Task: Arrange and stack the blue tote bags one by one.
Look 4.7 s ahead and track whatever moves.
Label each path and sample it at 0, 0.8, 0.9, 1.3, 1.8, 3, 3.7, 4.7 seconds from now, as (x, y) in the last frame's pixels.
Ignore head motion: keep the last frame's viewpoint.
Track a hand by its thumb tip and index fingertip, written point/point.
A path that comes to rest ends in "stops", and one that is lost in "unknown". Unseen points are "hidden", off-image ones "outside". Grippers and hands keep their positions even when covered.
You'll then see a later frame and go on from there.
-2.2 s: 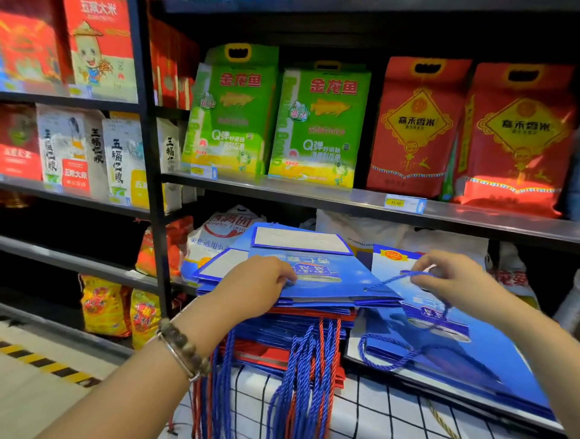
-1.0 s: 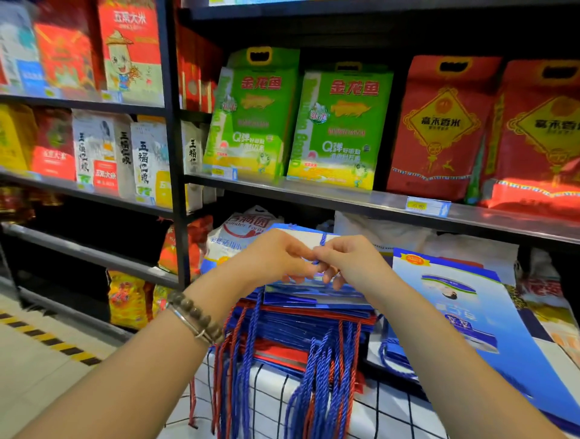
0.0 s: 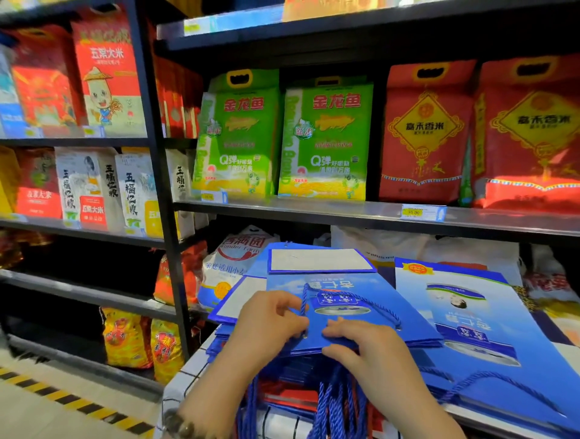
blue paper tote bag: (331, 294) (333, 299) (330, 298) (321, 300) (322, 305) (350, 175) (334, 297) (308, 294)
left hand: (306, 319)/(308, 319) (297, 315)/(284, 343) (299, 325)/(287, 349) (298, 329)/(303, 336) (300, 327)/(300, 346) (384, 264)/(362, 213) (312, 304)/(322, 301) (376, 312)/(368, 330)
right hand: (319, 339)/(314, 320) (321, 317)/(320, 323) (322, 315)/(322, 314) (302, 337)/(308, 341) (317, 342)/(324, 358) (445, 217)/(428, 225) (368, 343)/(369, 347) (335, 266)/(327, 283)

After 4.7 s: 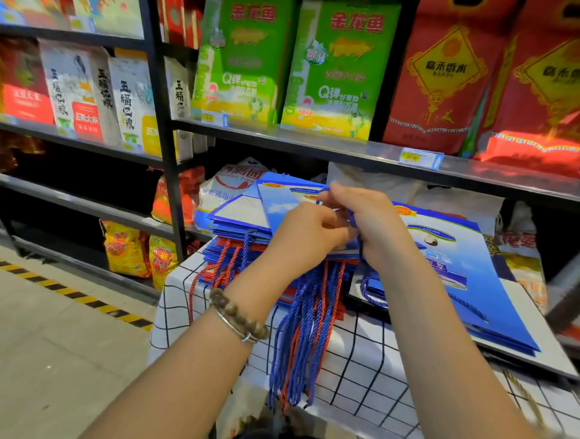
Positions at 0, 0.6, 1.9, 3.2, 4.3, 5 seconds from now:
blue paper tote bag: (299, 206) (325, 217) (315, 218) (316, 213) (323, 224) (333, 223)
left hand: (356, 227)/(346, 242) (309, 181)/(310, 192) (354, 250)/(337, 249) (364, 255)/(341, 265) (339, 227)/(345, 231) (287, 210)/(262, 214)
right hand: (326, 184)/(317, 197) (325, 209)/(318, 219) (363, 237)/(367, 245) (371, 245)/(360, 248) (369, 270)/(365, 266) (386, 230)/(397, 247)

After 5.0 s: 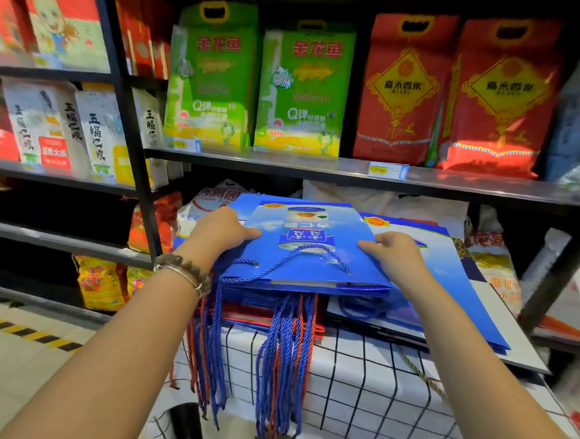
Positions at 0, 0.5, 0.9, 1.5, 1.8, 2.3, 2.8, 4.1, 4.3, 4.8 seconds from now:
blue paper tote bag: (305, 240) (414, 254) (417, 268) (408, 266) stops
blue paper tote bag: (243, 208) (243, 208) (243, 208) (243, 208) (243, 208) (243, 208) (258, 231) (273, 201) (284, 204) (327, 206)
left hand: (261, 231)/(235, 237) (368, 233)/(347, 233) (401, 260)/(385, 243) (403, 287)/(389, 266) (403, 285)/(390, 264) (362, 235)/(364, 223) (295, 275)/(278, 245) (254, 216)/(266, 201) (256, 242)/(267, 215) (247, 223)/(273, 203)
right hand: (358, 242)/(369, 258) (471, 276)/(475, 285) (469, 291)/(488, 284) (404, 280)/(408, 266) (402, 281)/(411, 266) (368, 242)/(366, 230) (289, 229)/(301, 233) (361, 257)/(373, 258) (360, 249)/(370, 245) (392, 190)/(371, 211)

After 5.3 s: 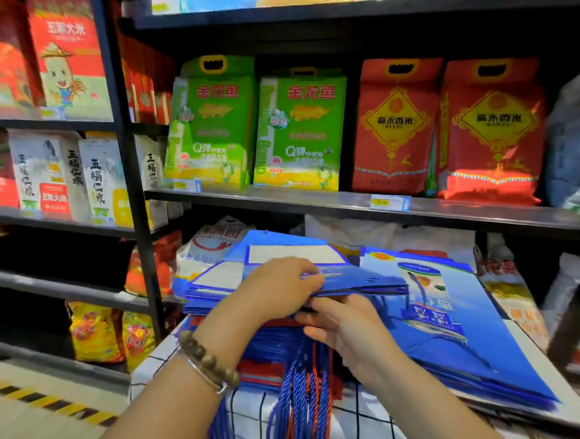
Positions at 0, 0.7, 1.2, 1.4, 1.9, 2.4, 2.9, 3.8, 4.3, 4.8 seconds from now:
blue paper tote bag: (313, 270) (296, 277) (289, 277) (290, 277) (285, 279) (290, 280) (299, 277) (301, 278) (297, 277) (300, 272)
left hand: (318, 274)/(320, 274) (317, 298)/(314, 295) (315, 265)/(315, 296) (287, 228)/(290, 270) (297, 265)/(292, 277) (263, 280)/(257, 288) (279, 289)/(277, 276) (270, 283)/(281, 262) (269, 277)/(271, 261) (234, 246)/(230, 286)
right hand: (306, 300)/(300, 286) (383, 274)/(406, 296) (308, 226)/(300, 233) (284, 264)/(293, 288) (285, 271)/(284, 254) (290, 291)/(285, 277) (291, 290)/(289, 292) (284, 294)/(296, 312) (274, 315)/(293, 321) (304, 287)/(306, 294)

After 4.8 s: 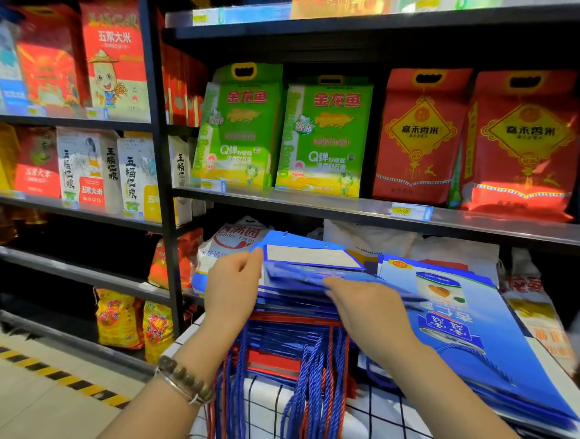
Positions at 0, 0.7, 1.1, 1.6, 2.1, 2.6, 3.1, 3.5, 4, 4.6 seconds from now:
blue paper tote bag: (322, 273) (316, 246) (305, 281) (306, 285) (308, 286) (295, 287) (296, 287) (283, 288) (284, 287) (294, 282)
left hand: (262, 244)/(256, 281) (302, 259)/(313, 253) (304, 292)/(309, 291) (300, 293)/(305, 294) (294, 294)/(299, 300) (264, 295)/(277, 305) (318, 258)/(314, 280) (336, 294)/(322, 301) (332, 292)/(321, 288) (344, 307)/(324, 310)
right hand: (326, 287)/(327, 294) (366, 268)/(367, 272) (352, 322)/(355, 315) (368, 368)/(369, 339) (361, 366)/(372, 351) (349, 271)/(353, 305) (331, 275)/(339, 289) (342, 286)/(344, 292) (332, 294)/(345, 307) (341, 308)/(335, 325)

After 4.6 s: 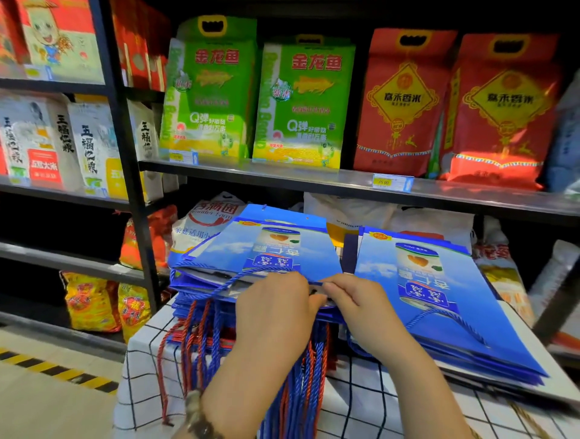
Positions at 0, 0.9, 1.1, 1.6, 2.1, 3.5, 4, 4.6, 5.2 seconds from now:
blue paper tote bag: (272, 256) (278, 261) (277, 262) (275, 258) (296, 222) (430, 284) (431, 284) (420, 285) (426, 284)
left hand: (325, 280)/(305, 285) (305, 286)/(290, 302) (289, 263)/(271, 282) (220, 247)/(193, 253) (234, 214)/(213, 232) (388, 281)/(378, 287) (406, 278)/(391, 262) (435, 315)/(419, 290) (379, 258)/(380, 245)
right hand: (322, 281)/(315, 299) (317, 307)/(313, 307) (316, 308)/(312, 307) (327, 268)/(353, 286) (356, 237)/(374, 255) (492, 310)/(500, 319) (487, 289)/(495, 278) (429, 306)/(433, 290) (428, 304)/(437, 289)

